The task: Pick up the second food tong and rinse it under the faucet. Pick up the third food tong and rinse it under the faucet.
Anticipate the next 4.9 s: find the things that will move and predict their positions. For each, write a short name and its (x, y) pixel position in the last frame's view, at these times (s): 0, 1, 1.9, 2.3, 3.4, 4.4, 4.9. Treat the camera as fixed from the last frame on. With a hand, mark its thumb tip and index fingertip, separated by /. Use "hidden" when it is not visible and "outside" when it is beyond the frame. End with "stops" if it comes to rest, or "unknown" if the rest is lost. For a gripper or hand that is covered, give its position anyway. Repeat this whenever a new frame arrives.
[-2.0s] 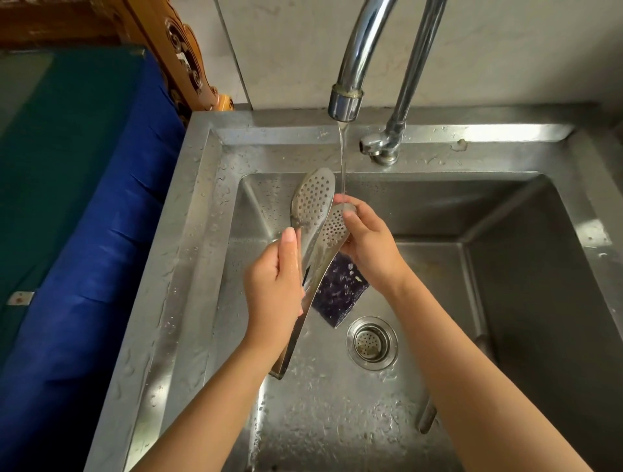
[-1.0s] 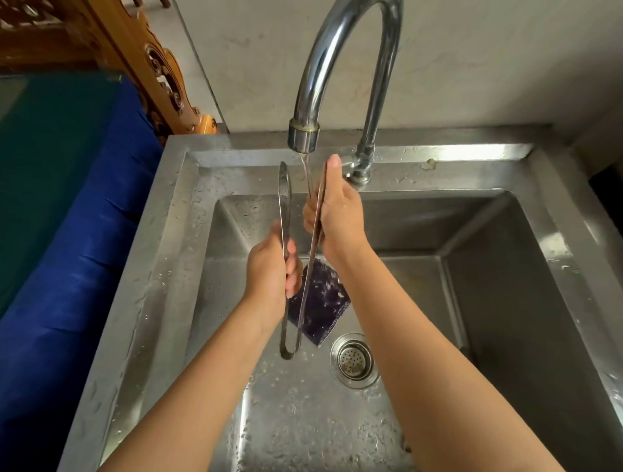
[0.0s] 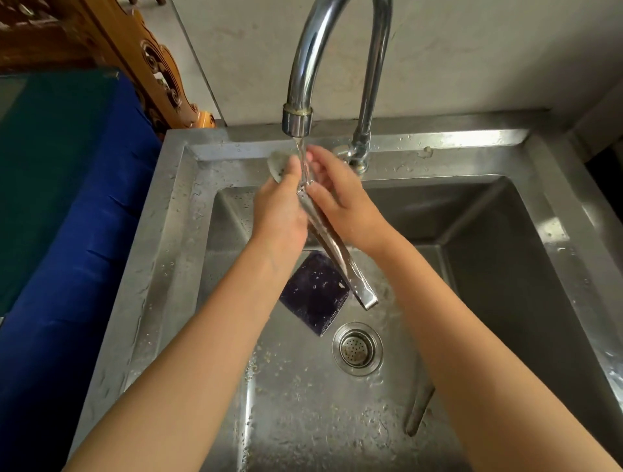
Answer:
steel perforated food tongs: (326, 234) (298, 190) (298, 207) (301, 189) (303, 176) (313, 205) (302, 216)
steel perforated food tongs: (423, 394) (423, 394) (423, 394) (423, 394) (423, 394) (426, 373) (403, 331)
left hand: (301, 161)/(314, 163) (283, 148)/(293, 147) (305, 192)/(314, 194) (298, 139)/(312, 177) (319, 122)/(306, 171) (331, 173)/(319, 213) (312, 183)/(305, 221)
right hand: (307, 183)/(307, 152) (335, 229)/(331, 261) (290, 151)/(295, 169) (300, 235)/(296, 245) (333, 234)/(310, 248) (427, 339)/(439, 347) (398, 313)/(404, 306)

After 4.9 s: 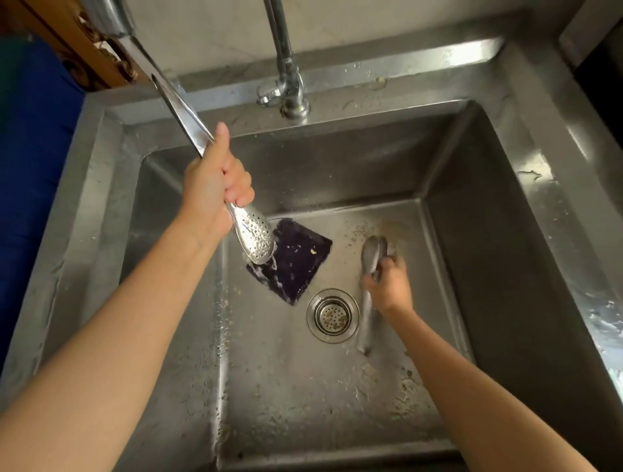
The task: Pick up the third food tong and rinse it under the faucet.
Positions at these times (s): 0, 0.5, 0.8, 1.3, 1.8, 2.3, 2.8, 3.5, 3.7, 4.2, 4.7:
steel perforated food tongs: (216, 167) (228, 232) (225, 231) (214, 257) (199, 193) (178, 149) (180, 125) (138, 92) (126, 85) (153, 101) (186, 103)
steel perforated food tongs: (370, 292) (214, 194) (66, 112) (151, 111) (30, 135) outside outside hidden hidden hidden outside
left hand: (224, 127)/(219, 172) (237, 189)/(247, 195) (234, 183)/(249, 192) (195, 198)/(227, 203) (182, 140)/(193, 148) (175, 91)/(180, 98) (191, 121)/(212, 119) (180, 73)/(220, 63) (157, 69)/(211, 70) (174, 85)/(235, 82) (228, 112)/(258, 109)
right hand: (366, 273)/(375, 266) (300, 154)/(293, 164) (250, 116)/(257, 99) (272, 113)/(315, 83) (247, 215)/(255, 212) (203, 171)/(216, 170) (209, 105)/(221, 149) (186, 110)/(199, 80) (169, 120)/(189, 81) (194, 122)/(210, 82) (240, 125)/(231, 82)

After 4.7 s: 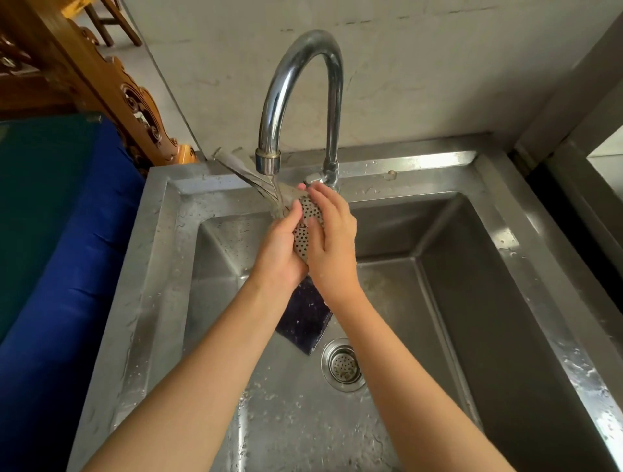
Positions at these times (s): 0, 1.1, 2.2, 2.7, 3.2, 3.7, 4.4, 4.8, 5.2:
steel perforated food tongs: (271, 197) (271, 218) (245, 197) (217, 244) (247, 229) (231, 229) (267, 274) (290, 280) (289, 275)
steel perforated food tongs: (277, 190) (274, 201) (253, 193) (222, 226) (270, 240) (254, 230) (286, 271) (300, 279) (299, 273)
left hand: (300, 203)/(316, 199) (287, 205)/(294, 186) (266, 185)/(292, 189) (267, 226)/(271, 175) (256, 207)/(250, 199) (229, 215)/(219, 198) (251, 201)/(277, 214) (245, 194)/(296, 192) (277, 183)/(305, 203)
right hand: (315, 216)/(309, 186) (323, 227)/(308, 246) (282, 217)/(291, 212) (291, 189)/(280, 213) (284, 219)/(290, 200) (250, 217)/(260, 191) (283, 172)/(282, 200) (266, 190)/(265, 190) (280, 186)/(295, 183)

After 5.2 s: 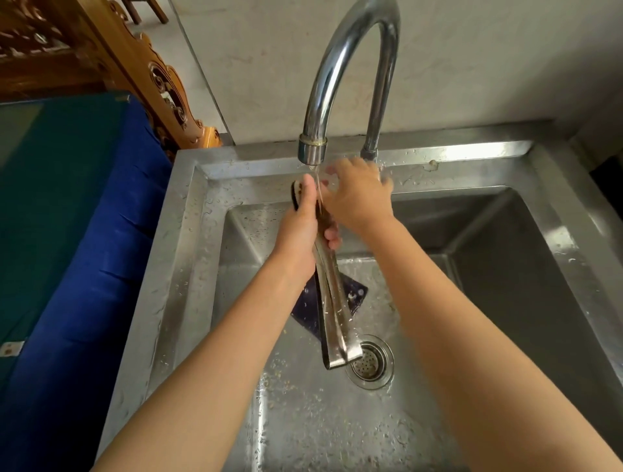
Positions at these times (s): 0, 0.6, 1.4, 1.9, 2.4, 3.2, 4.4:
steel perforated food tongs: (321, 272) (313, 224) (309, 180) (328, 186) (324, 246) (328, 273) (327, 262)
steel perforated food tongs: (332, 271) (323, 222) (321, 175) (337, 180) (332, 244) (338, 269) (337, 259)
left hand: (313, 172)/(343, 195) (309, 148)/(303, 140) (315, 143)/(327, 164) (349, 139)/(349, 145) (328, 185)/(344, 209) (334, 211)/(341, 243) (328, 215)/(335, 228)
right hand: (314, 175)/(329, 172) (319, 246)/(318, 261) (340, 189)/(325, 243) (356, 211)/(323, 245) (323, 276)/(317, 295) (372, 218)/(361, 214) (354, 209)/(351, 181)

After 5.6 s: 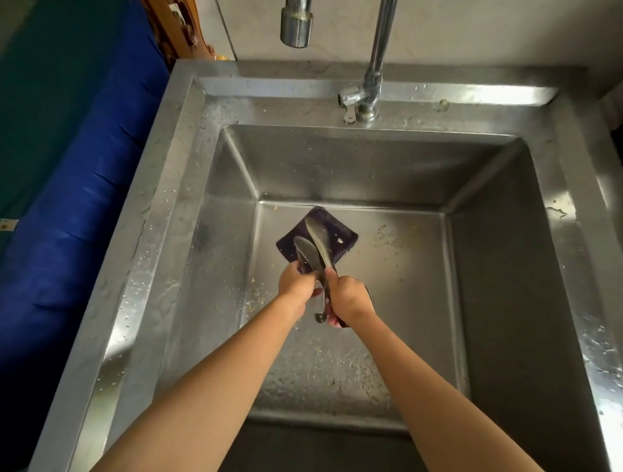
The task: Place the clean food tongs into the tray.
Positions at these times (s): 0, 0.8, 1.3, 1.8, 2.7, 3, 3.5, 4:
steel perforated food tongs: (314, 274) (250, 263) (55, 242) outside outside outside outside outside
steel perforated food tongs: (330, 271) (322, 228) (181, 171) outside outside outside outside outside
left hand: (320, 272)/(318, 266) (276, 247)/(271, 264) (67, 237)/(82, 244) outside outside outside outside outside
right hand: (330, 268)/(327, 304) (325, 237)/(340, 238) (194, 180)/(214, 183) outside outside outside outside outside

